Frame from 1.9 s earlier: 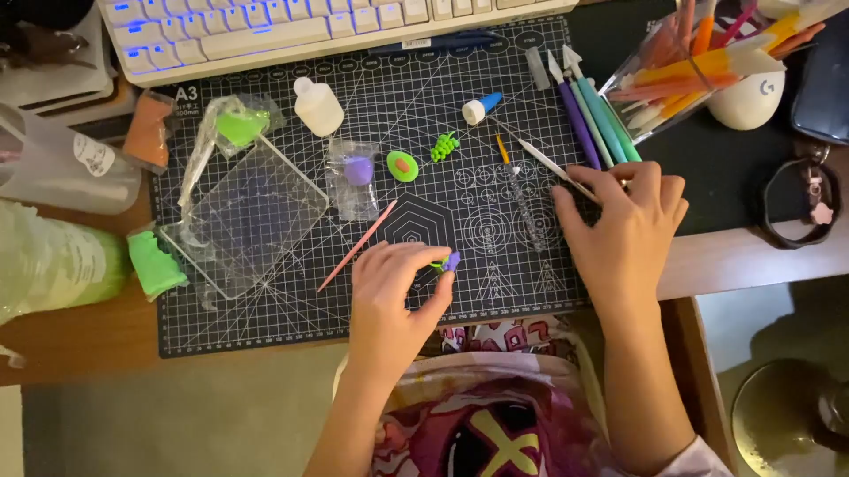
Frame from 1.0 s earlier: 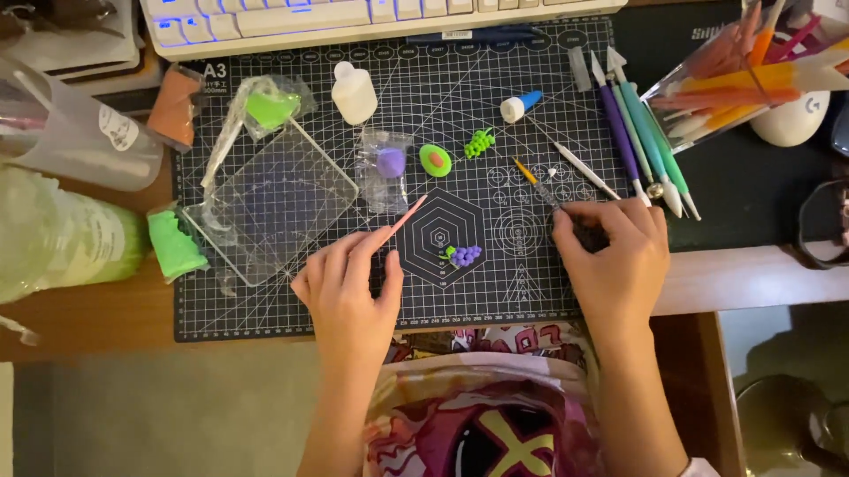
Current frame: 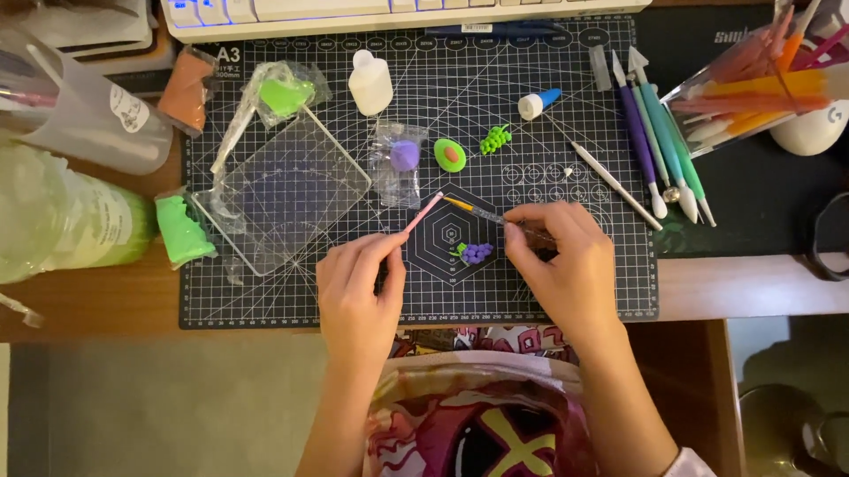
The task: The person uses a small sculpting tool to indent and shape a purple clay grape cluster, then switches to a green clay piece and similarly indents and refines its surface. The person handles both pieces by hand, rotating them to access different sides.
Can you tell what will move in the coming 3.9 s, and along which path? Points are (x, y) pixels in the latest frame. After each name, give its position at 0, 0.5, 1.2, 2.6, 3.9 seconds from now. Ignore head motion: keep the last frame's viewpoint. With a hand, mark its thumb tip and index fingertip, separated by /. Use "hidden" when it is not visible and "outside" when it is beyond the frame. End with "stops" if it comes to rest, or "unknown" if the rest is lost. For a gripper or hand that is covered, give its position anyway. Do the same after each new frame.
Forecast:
small clear-handled brush with orange tip: (504, 221) (508, 226) (519, 235) (558, 278) (547, 279)
left hand: (395, 247)/(408, 235) (398, 249)/(414, 241) (399, 247)/(414, 241) (484, 263)/(487, 219) (482, 264)/(485, 221)
right hand: (512, 222)/(508, 218) (522, 229)/(516, 223) (539, 243)/(532, 235) (574, 282)/(549, 282) (544, 274)/(524, 276)

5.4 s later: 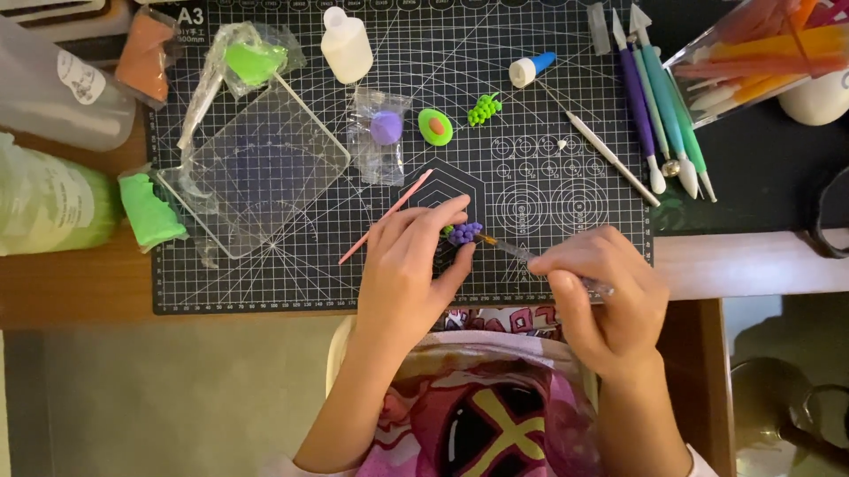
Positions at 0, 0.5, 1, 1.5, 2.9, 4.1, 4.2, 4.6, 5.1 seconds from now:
small clear-handled brush with orange tip: (543, 264) (542, 259) (584, 251) (562, 254) (539, 279) (544, 269) stops
left hand: (466, 244)/(469, 198) (467, 244)/(468, 198) (473, 244)/(460, 201) (461, 238)/(469, 197) (462, 238)/(471, 201) (471, 236)/(475, 223) stops
right hand: (559, 268)/(534, 267) (560, 261)/(531, 259) (621, 250)/(582, 254) (599, 248)/(559, 257) (550, 293)/(526, 284) (563, 275)/(533, 271) (564, 271)/(537, 269) (558, 273)/(532, 271) (573, 266)/(542, 258)

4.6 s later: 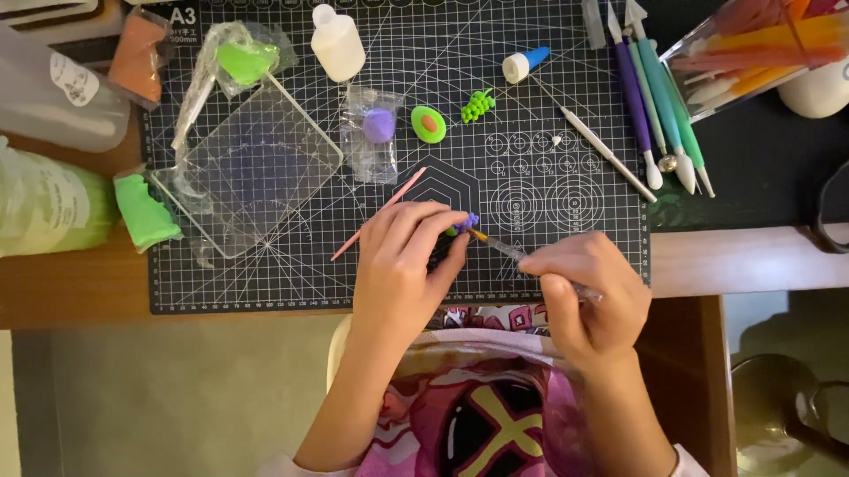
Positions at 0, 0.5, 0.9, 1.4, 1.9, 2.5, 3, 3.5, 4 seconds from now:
purple clay grape cluster: (466, 223) (466, 223) (465, 224) (464, 225) (462, 234) (455, 239) (455, 239) (455, 239) (472, 237)
small clear-handled brush with orange tip: (535, 264) (539, 260) (542, 268) (587, 263) (493, 195) (485, 190) (494, 197) (492, 213) (596, 250)
left hand: (464, 233)/(467, 217) (464, 234)/(469, 218) (464, 235)/(469, 220) (459, 236)/(464, 215) (459, 241)/(456, 224) (392, 227)/(402, 211) (388, 225)/(404, 210) (389, 226)/(405, 211) (473, 255)/(479, 220)
right hand: (551, 269)/(525, 266) (565, 262)/(534, 253) (567, 278)/(543, 257) (633, 275)/(604, 254) (518, 195)/(491, 191) (510, 188)/(486, 185) (524, 195)/(493, 196) (525, 210)/(492, 209) (658, 242)/(615, 249)

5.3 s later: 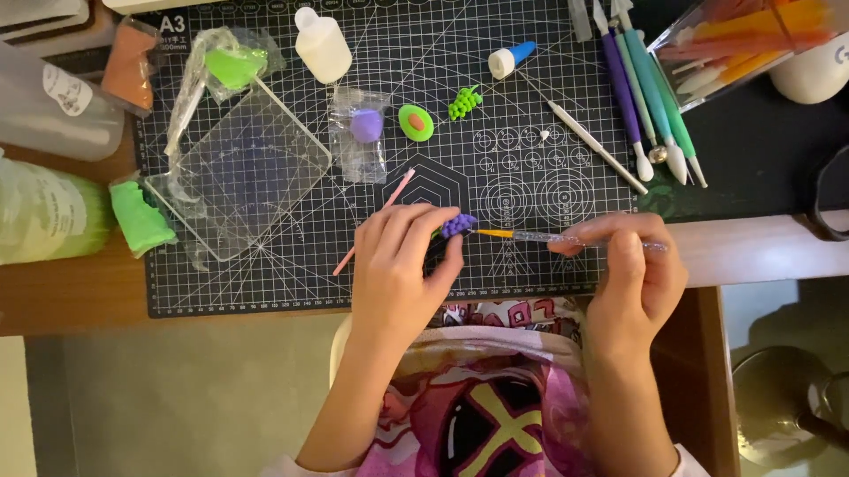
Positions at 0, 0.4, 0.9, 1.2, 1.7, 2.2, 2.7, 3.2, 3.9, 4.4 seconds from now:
small clear-handled brush with orange tip: (568, 238) (552, 247) (546, 247) (547, 247) (550, 249) (548, 249) (535, 253) (530, 253) (535, 260) (531, 262)
right hand: (627, 229)/(584, 238) (594, 242)/(559, 245) (580, 248)/(551, 244) (579, 242)/(544, 246) (586, 244)/(552, 249) (584, 247)/(547, 246) (562, 255)/(531, 248) (552, 258)/(524, 252) (562, 261)/(532, 260) (553, 263)/(523, 260)

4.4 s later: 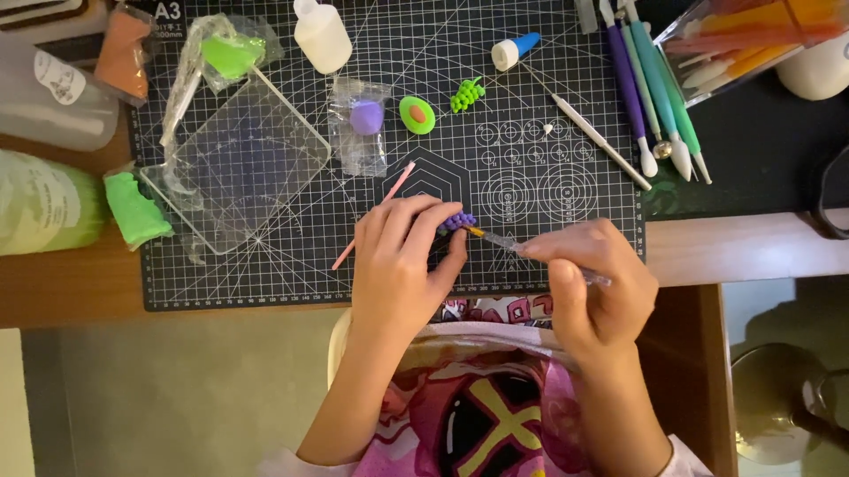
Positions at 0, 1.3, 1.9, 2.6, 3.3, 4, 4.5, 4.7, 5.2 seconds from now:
small clear-handled brush with orange tip: (536, 253) (542, 254) (492, 193) (478, 195) (473, 198) (487, 194) (480, 197) (498, 184) (602, 188)
left hand: (458, 229)/(461, 207) (460, 230)/(459, 200) (443, 229)/(446, 195) (447, 230)/(449, 197) (451, 235)/(455, 199) (451, 237)/(460, 204) (449, 238)/(463, 207) (445, 233)/(461, 202) (466, 228)/(471, 182)
right hand: (559, 255)/(528, 252) (565, 261)/(534, 257) (490, 212)/(483, 214) (481, 218)/(471, 219) (477, 220)/(466, 223) (481, 222)/(479, 227) (481, 221)/(477, 227) (492, 219)/(490, 223) (637, 224)/(596, 200)

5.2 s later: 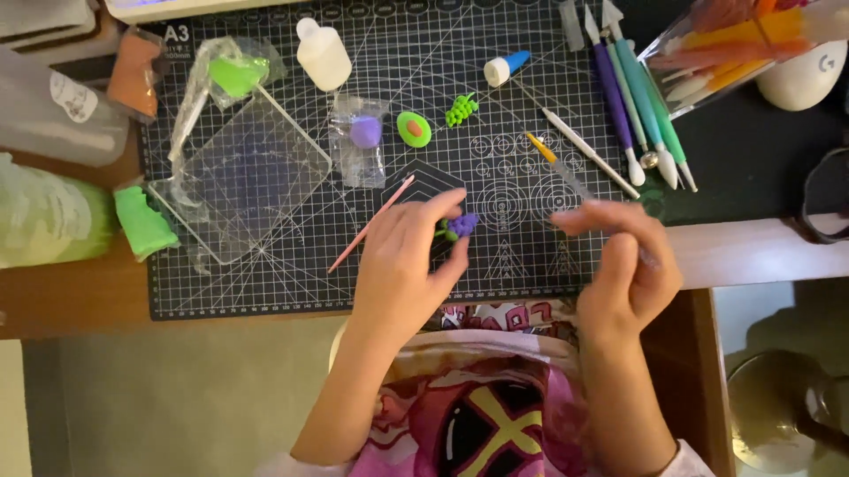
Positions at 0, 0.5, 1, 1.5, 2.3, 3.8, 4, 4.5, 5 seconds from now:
purple clay grape cluster: (460, 225) (489, 158) (492, 160) (490, 161) (495, 167) (493, 168) (488, 165) (474, 158) (476, 158)
small clear-handled brush with orange tip: (589, 197) (616, 174) (577, 186) (575, 193) (573, 200) (611, 172) (467, 133) (419, 140) (425, 139)
left hand: (461, 237)/(466, 193) (485, 181)/(491, 133) (486, 180)/(498, 136) (480, 181)/(506, 137) (489, 183)/(511, 138) (495, 187)/(505, 147) (516, 216)/(510, 182) (520, 222)/(513, 188) (519, 220)/(503, 177)
right hand: (622, 230)/(584, 209) (671, 168)/(621, 183) (609, 181)/(573, 187) (609, 187)/(570, 195) (596, 193)/(561, 200) (692, 186)/(657, 175) (486, 96)/(476, 136) (396, 124)/(417, 145) (405, 122)/(419, 139)

